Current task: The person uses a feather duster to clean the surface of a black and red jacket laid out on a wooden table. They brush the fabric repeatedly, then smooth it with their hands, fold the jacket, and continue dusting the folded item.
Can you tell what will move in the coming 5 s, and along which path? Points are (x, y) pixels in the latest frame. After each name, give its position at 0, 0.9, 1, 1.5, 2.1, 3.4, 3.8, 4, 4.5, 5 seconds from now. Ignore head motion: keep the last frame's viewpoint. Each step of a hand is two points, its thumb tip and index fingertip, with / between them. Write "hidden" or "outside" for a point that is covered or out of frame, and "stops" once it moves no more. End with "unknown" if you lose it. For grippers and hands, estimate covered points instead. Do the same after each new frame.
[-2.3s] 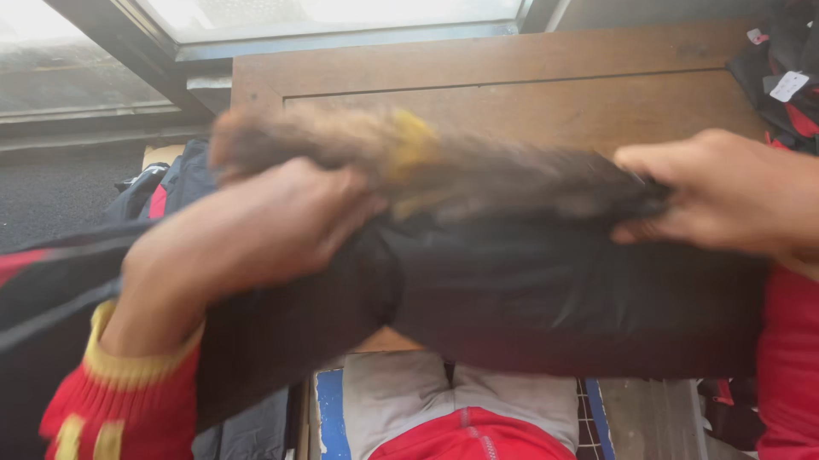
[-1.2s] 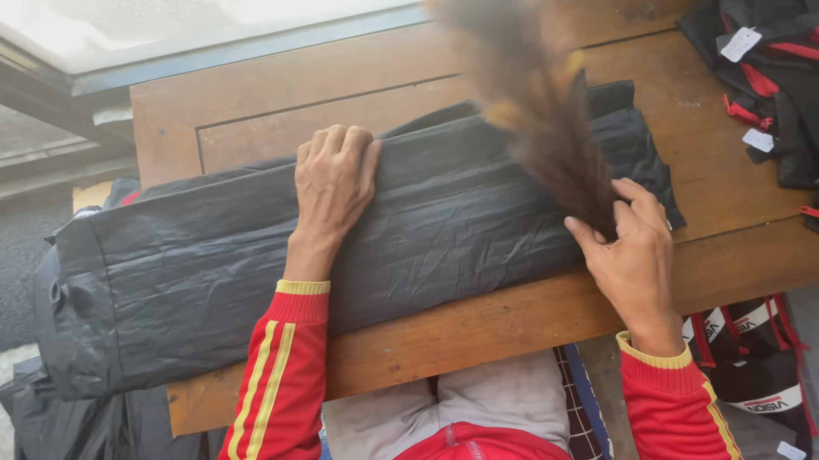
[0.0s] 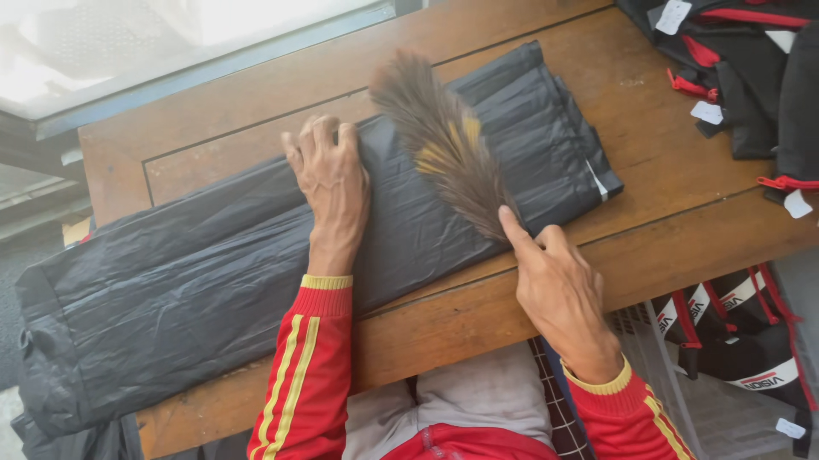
brown feather duster with red handle: (463, 179) (460, 190) (458, 193) (458, 172) (468, 156) (485, 103) (504, 91) (508, 74) (568, 86) (549, 106)
black and red jacket: (326, 240) (312, 228) stops
left hand: (340, 148)/(351, 140) (420, 159)/(412, 113) (430, 156)/(412, 114) (423, 168)/(414, 114) (418, 166)/(406, 139) (372, 140)/(360, 104) (362, 137)/(351, 101) (362, 136)/(350, 100) (362, 134)/(352, 100) (357, 146)/(347, 109)
right hand: (522, 252)/(505, 216) (507, 286)/(494, 242) (505, 292)/(479, 252) (519, 257)/(499, 211) (543, 226)/(518, 189) (518, 199)/(509, 158) (551, 177)/(536, 146) (545, 166)/(534, 129) (598, 177)/(588, 142) (589, 204)/(571, 166)

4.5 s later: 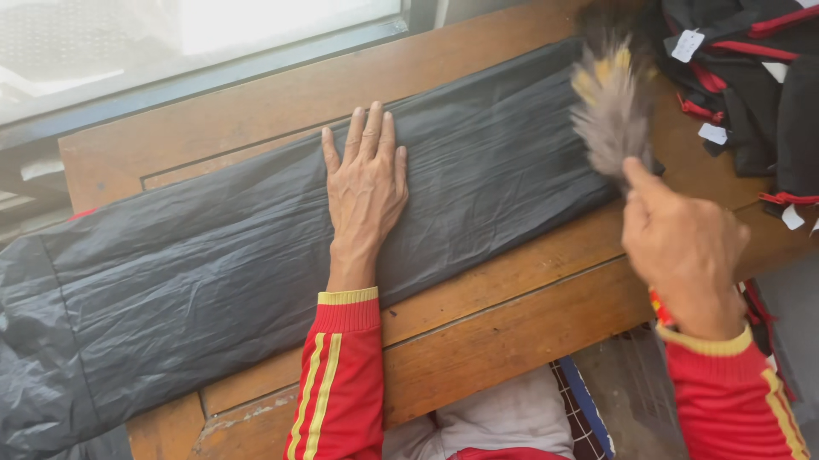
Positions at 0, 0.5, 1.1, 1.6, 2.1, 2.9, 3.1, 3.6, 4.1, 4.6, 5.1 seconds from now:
brown feather duster with red handle: (612, 109) (586, 126) (345, 241) (454, 128) (576, 117) (530, 156) (527, 154) (405, 206) (345, 263) (518, 139) (331, 235)
black and red jacket: (320, 245) (320, 245) (320, 245) (320, 245) (320, 245) (406, 219) (358, 232) stops
left hand: (401, 149)/(390, 114) (393, 162)/(384, 124) (273, 204)/(279, 183) (282, 181)/(272, 150) (286, 179)/(274, 149) (389, 153)/(382, 119) (329, 174)/(327, 153) (274, 180)/(273, 165) (258, 177)/(256, 159) (263, 176)/(255, 155) (293, 210)/(276, 190)
right hand: (643, 196)/(629, 163) (628, 222)/(605, 185) (431, 320)/(396, 284) (499, 223)/(487, 190) (609, 195)/(602, 161) (576, 242)/(558, 205) (564, 244)/(554, 204) (481, 289)/(456, 247) (441, 338)/(406, 306) (553, 223)/(545, 185) (383, 328)/(363, 279)

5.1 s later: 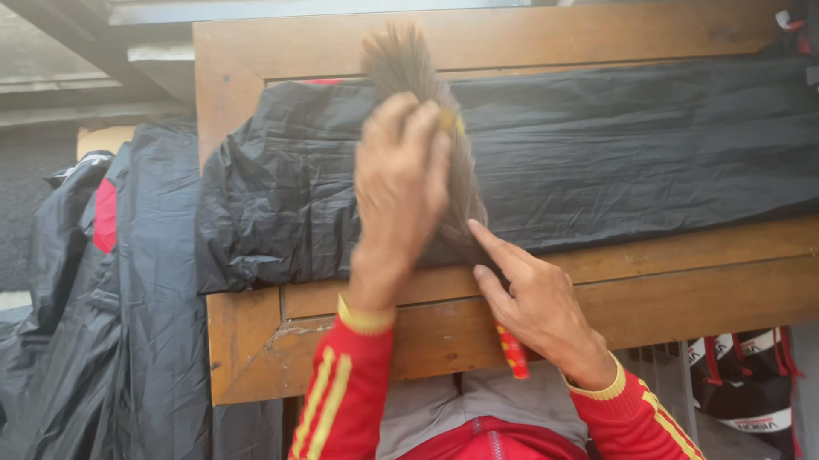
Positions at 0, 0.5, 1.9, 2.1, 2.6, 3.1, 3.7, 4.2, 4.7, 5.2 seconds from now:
brown feather duster with red handle: (454, 172) (441, 172) (457, 172) (471, 179) (476, 187) (465, 180) (477, 172) (269, 190) (424, 187) (357, 187)
left hand: (441, 134)/(434, 109) (486, 322)/(469, 269) (488, 319)/(457, 269) (513, 291)/(502, 252) (472, 167)/(443, 114) (248, 129)/(215, 98) (530, 282)/(511, 235) (317, 289)/(289, 251) (398, 305)/(393, 272) (369, 317)/(356, 283)
right hand: (482, 272)/(472, 222) (480, 128)/(474, 117) (448, 119)/(472, 79) (458, 127)/(460, 79) (455, 133)/(453, 86) (460, 133)/(456, 88) (501, 94)/(487, 81) (525, 86)/(514, 81) stops

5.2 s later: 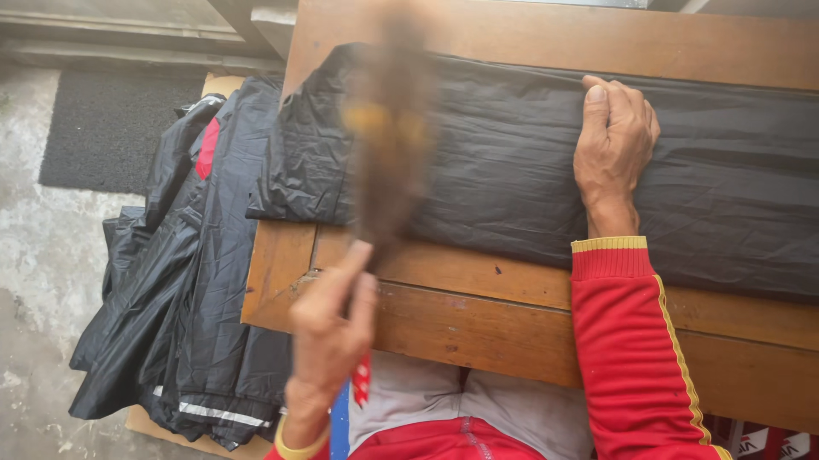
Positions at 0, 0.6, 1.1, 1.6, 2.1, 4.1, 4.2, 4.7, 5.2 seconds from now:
brown feather duster with red handle: (386, 160) (311, 159) (593, 139) (657, 38) (627, 48) (710, 341) (667, 378) (652, 262) (615, 221)
black and red jacket: (576, 169) (553, 166) (520, 162) (522, 160) (510, 170) (477, 206) (474, 214) (510, 214) (510, 214)
left hand: (368, 280)/(364, 247) (318, 261)/(310, 234) (523, 241)/(541, 220) (411, 88)/(429, 55) (407, 86)/(403, 95) (336, 304)/(340, 312) (343, 348)/(346, 355) (486, 309)/(494, 272) (529, 320)/(551, 266)
right hand: (599, 94)/(586, 81) (588, 82)/(558, 68) (519, 221)/(510, 187) (676, 103)/(689, 100) (652, 119)/(702, 101) outside/(792, 454) (747, 455)/(728, 406) (601, 342)/(605, 343) (590, 327)/(644, 274)

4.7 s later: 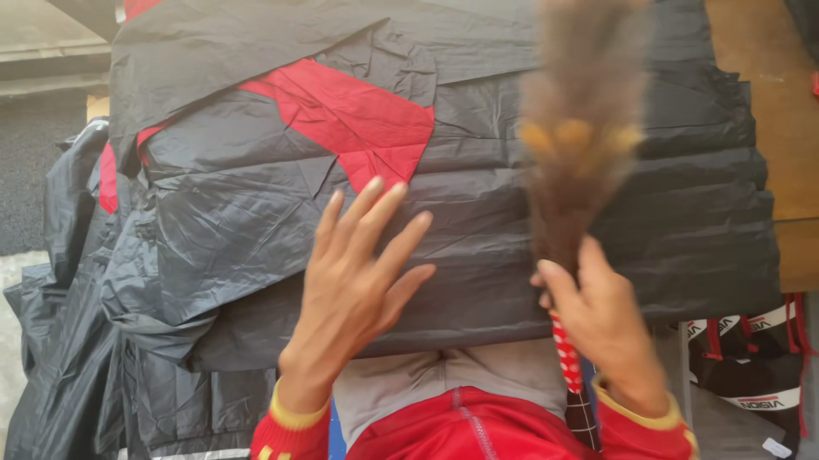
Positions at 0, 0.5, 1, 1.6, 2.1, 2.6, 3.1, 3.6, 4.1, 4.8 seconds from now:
brown feather duster with red handle: (573, 179) (530, 146) (538, 123) (691, 24) (746, 19) (704, 49) (637, 56) (690, 85) (530, 204) (725, 228)
left hand: (430, 261)/(427, 220) (478, 264)/(484, 206) (483, 95)/(479, 40) (500, 91)/(486, 45) (499, 92)/(489, 42) (499, 91)/(488, 41) (496, 92)/(486, 42) (485, 86)/(482, 59) (496, 95)/(490, 58) (501, 94)/(499, 59)
right hand: (546, 266)/(551, 267) (532, 253)/(567, 190) (564, 280)/(577, 234) (679, 173)/(695, 131) (736, 164)/(750, 130) (706, 201)/(734, 162) (639, 226)/(656, 183) (674, 237)/(678, 208) (553, 347)/(548, 300) (695, 362)/(715, 321)

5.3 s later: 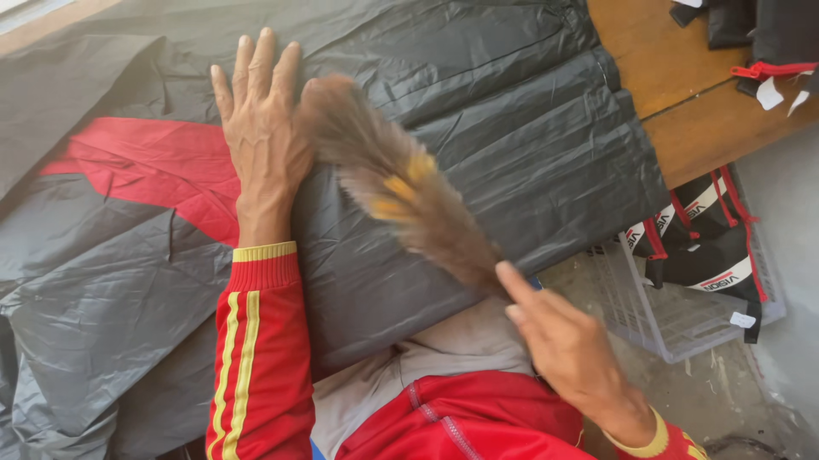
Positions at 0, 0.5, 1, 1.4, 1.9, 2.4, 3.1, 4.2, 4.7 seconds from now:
brown feather duster with red handle: (422, 211) (369, 351) (304, 356) (251, 360) (330, 267) (224, 407) (561, 84) (482, 32) outside
black and red jacket: (294, 185) (294, 185) (294, 185) (294, 185) (294, 185) (294, 185) (294, 185) (351, 158) (343, 158)
left hand: (316, 87)/(293, 49) (315, 85)/(290, 71) (299, 72)/(301, 44) (320, 55)/(314, 40) (308, 67)/(310, 42) (294, 82)/(294, 24) (303, 71)/(276, 44) (353, 42)/outside (185, 48)/outside
right hand: (519, 313)/(510, 268) (491, 378)/(459, 348) (380, 434)/(354, 418) (410, 391)/(379, 370) (382, 338)/(357, 298) (369, 403)/(342, 380) (562, 254)/(593, 187) (558, 143)/(563, 112) (468, 67)/(455, 36)

